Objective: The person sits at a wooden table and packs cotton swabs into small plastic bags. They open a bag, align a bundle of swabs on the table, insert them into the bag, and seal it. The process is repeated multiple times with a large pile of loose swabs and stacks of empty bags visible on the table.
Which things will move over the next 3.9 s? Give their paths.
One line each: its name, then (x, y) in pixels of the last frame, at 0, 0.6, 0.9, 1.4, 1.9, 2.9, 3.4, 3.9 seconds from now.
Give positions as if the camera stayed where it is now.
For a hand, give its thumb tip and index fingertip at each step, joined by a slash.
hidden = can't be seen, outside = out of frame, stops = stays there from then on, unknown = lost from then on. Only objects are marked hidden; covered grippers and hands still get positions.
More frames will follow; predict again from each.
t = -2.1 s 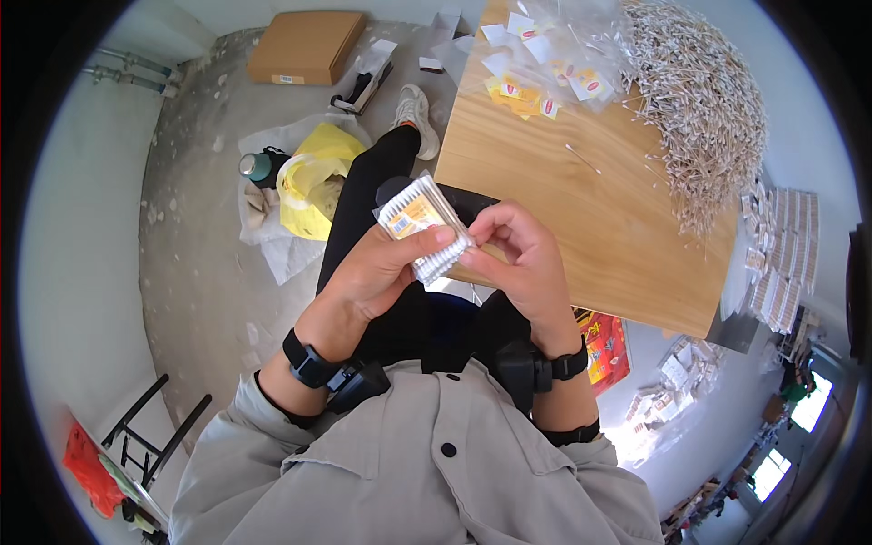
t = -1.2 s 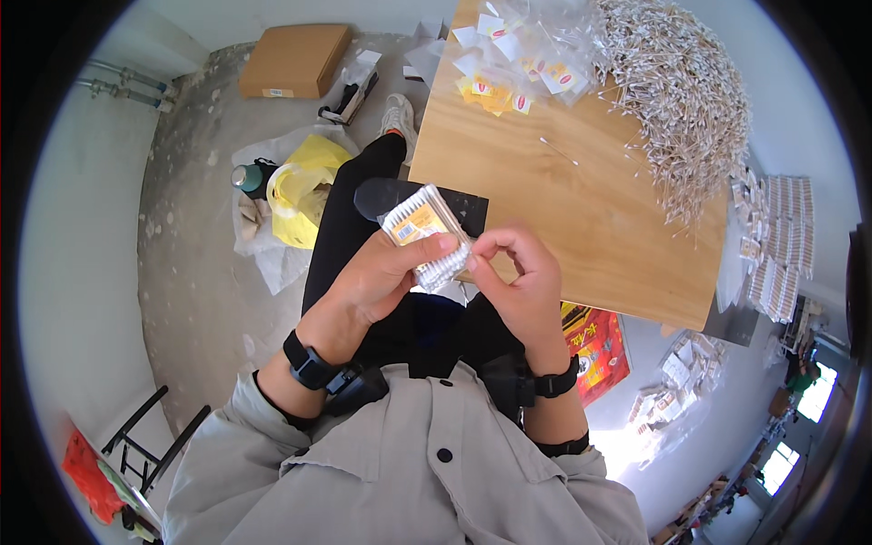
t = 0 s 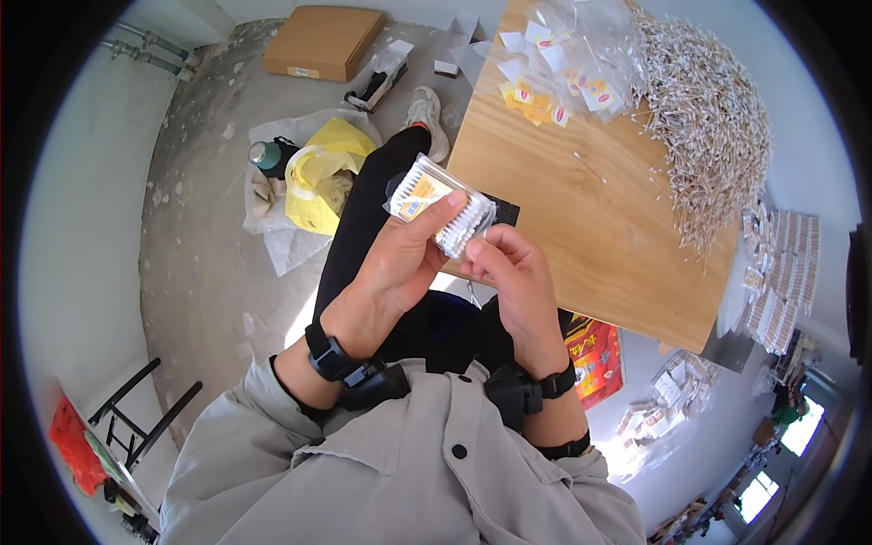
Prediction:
filled pack of cotton swabs: (440, 206) (436, 201) (430, 199) (431, 202) (423, 198) (465, 204) (511, 242) (505, 244)
left hand: (453, 193)/(462, 189) (445, 186)/(456, 187) (439, 188)/(453, 187) (435, 186)/(448, 183) (436, 186)/(442, 180) (456, 207)/(466, 197) (497, 252)/(516, 209) (493, 244)/(501, 231)
right hand: (471, 241)/(464, 248) (459, 237)/(443, 240) (459, 240)/(444, 251) (456, 249)/(452, 259) (445, 246)/(454, 238) (509, 223)/(514, 222) (548, 255)/(549, 250) (523, 256)/(527, 245)

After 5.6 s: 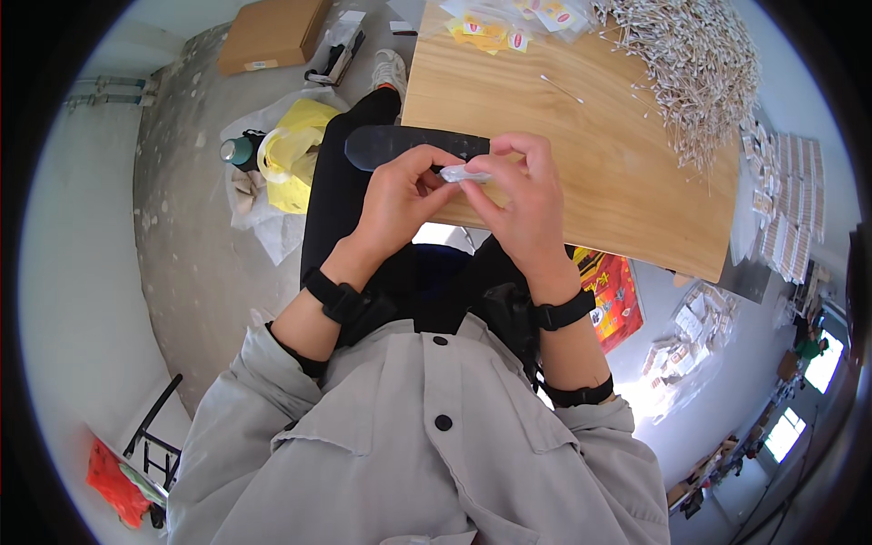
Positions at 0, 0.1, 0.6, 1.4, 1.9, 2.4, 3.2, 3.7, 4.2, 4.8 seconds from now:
left hand: (455, 189)/(453, 165) (456, 189)/(455, 166) (457, 186)/(460, 168) (449, 177)/(451, 166) (447, 176)/(448, 169) (447, 179)/(448, 165) (443, 173)/(446, 167) (458, 178)/(455, 172) (454, 171)/(453, 176) (467, 180)/(451, 180)
right hand: (472, 183)/(477, 170) (470, 182)/(477, 174) (452, 183)/(457, 169) (497, 178)/(496, 168) (491, 179)/(492, 172) (492, 175)/(495, 166) (488, 174)/(489, 166) (474, 180)/(477, 169) (478, 172)/(462, 177) (477, 167)/(464, 175)

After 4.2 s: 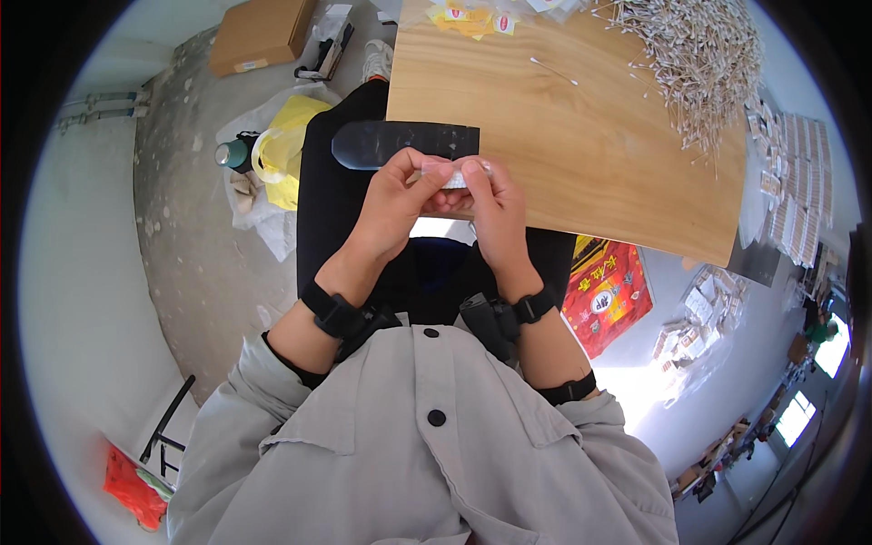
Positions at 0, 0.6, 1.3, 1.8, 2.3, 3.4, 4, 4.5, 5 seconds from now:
filled pack of cotton swabs: (447, 178) (444, 173) (445, 171) (445, 172) (444, 174) (454, 174) (440, 175) (444, 149) (502, 279)
left hand: (443, 163)/(443, 169) (457, 172)/(442, 172) (445, 187)/(439, 157) (444, 190)/(439, 169) (447, 179)/(440, 171) (442, 187)/(441, 168) (433, 185)/(437, 163) (425, 184)/(400, 132) (534, 316)/(528, 285)
right hand: (469, 163)/(453, 169) (468, 158)/(456, 166) (474, 153)/(457, 161) (476, 153)/(451, 164) (474, 152)/(451, 163) (494, 162)/(487, 148) (460, 180)/(458, 171) (477, 164)/(472, 143) (513, 256)/(468, 203)

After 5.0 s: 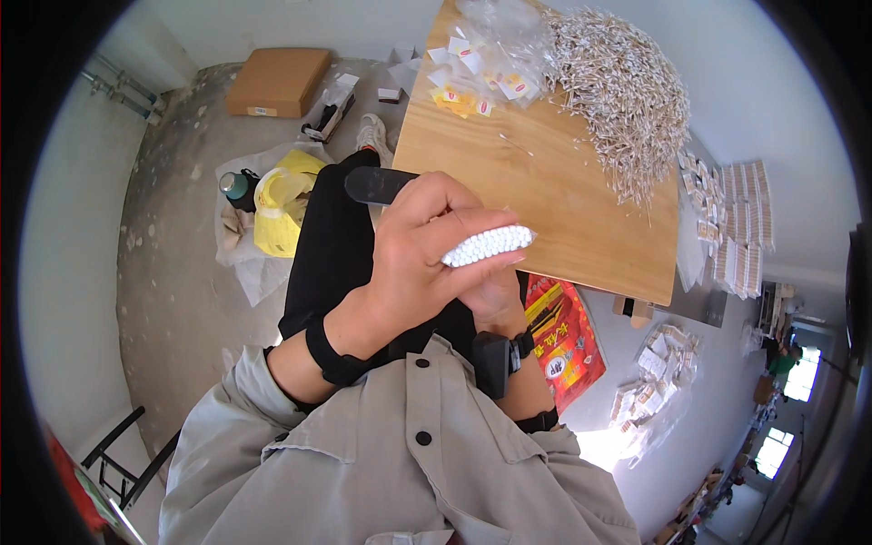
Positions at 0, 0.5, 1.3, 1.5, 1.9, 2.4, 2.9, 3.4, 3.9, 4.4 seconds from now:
filled pack of cotton swabs: (486, 247) (465, 227) hidden hidden hidden hidden hidden hidden hidden hidden
empty clear plastic bag: hidden hidden hidden hidden hidden hidden (405, 81) (397, 80) (392, 163) (397, 187)
left hand: (511, 258)/(508, 223) (472, 251)/(466, 167) (402, 207)/(404, 189) (393, 200)/(393, 183) (382, 192)/(384, 180) (385, 161)/(384, 149) (382, 98)/(384, 104) (398, 88)/(398, 94) (381, 172)/(384, 176) (409, 205)/(401, 202)
right hand: (492, 239)/(460, 212) (463, 246)/(452, 229) (515, 221)/(508, 220) (496, 193)/(489, 192) (507, 114)/(530, 105) (540, 116)/(548, 116) (447, 160)/(443, 155) (441, 178)/(433, 177) (414, 185)/(407, 187) (411, 213)/(418, 215)

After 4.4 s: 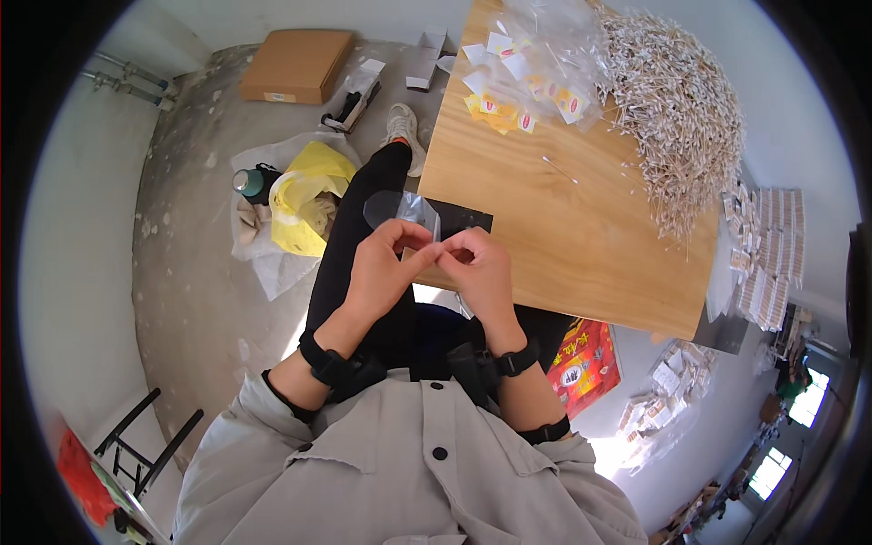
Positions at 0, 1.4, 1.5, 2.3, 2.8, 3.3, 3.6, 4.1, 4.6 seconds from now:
empty clear plastic bag: (420, 223) (432, 237) (430, 238) (438, 256) (414, 263) (341, 221) (364, 210) (413, 218) (396, 217)
left hand: (432, 245)/(424, 237) (422, 248)/(418, 250) (420, 247)/(417, 249) (434, 272)/(431, 238) (416, 280)/(429, 229) (345, 240)/(351, 195) (366, 232)/(385, 183) (414, 248)/(436, 198) (494, 257)/(518, 207)
right hand: (435, 251)/(443, 252) (424, 261)/(427, 242) (424, 260)/(425, 244) (436, 256)/(428, 251) (421, 253)/(408, 254) (458, 234)/(451, 228) (458, 234)/(451, 228) (513, 216)/(518, 202) (551, 196)/(557, 193)

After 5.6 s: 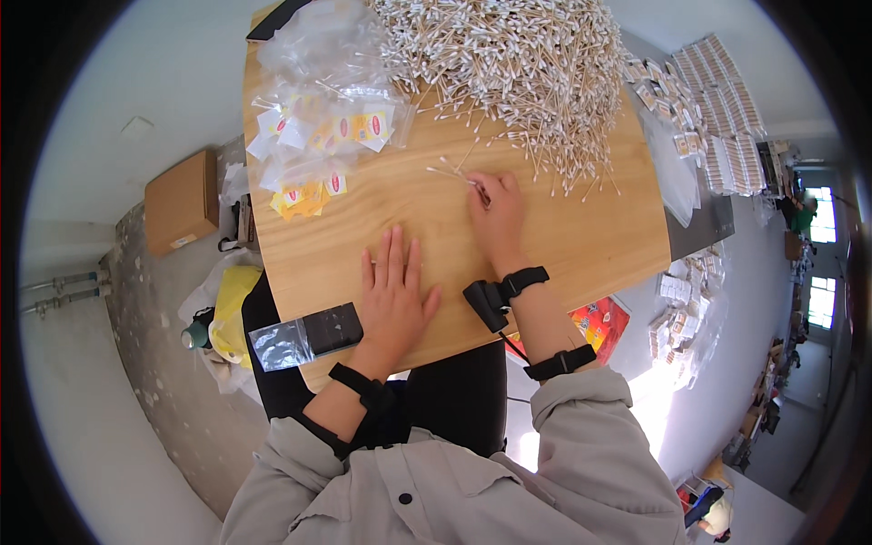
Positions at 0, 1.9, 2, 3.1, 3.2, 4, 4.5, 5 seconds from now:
small bunch of cotton swabs: (459, 173) (431, 266) (432, 267) (435, 270) (436, 270) (432, 268) (437, 278) (431, 277)
small bunch of cotton swabs: hidden (500, 172) (484, 183) (427, 230) (429, 231) (433, 252) (437, 261) (429, 261)
pair of cotton swabs: hidden hidden hidden (513, 208) (513, 208) (510, 201) (497, 176) (447, 200)
left hand: (434, 289)/(414, 237) (446, 305)/(431, 252) (447, 305)/(432, 252) (453, 303)/(424, 234) (453, 303)/(424, 228) (442, 304)/(413, 237) (443, 307)/(418, 247) (433, 306)/(395, 240)
right hand: (471, 190)/(470, 180) (506, 180)/(513, 175) (492, 192)/(498, 186) (447, 231)/(450, 212) (449, 228)/(454, 208) (492, 195)/(503, 186) (500, 194)/(505, 188) (467, 211)/(464, 201)

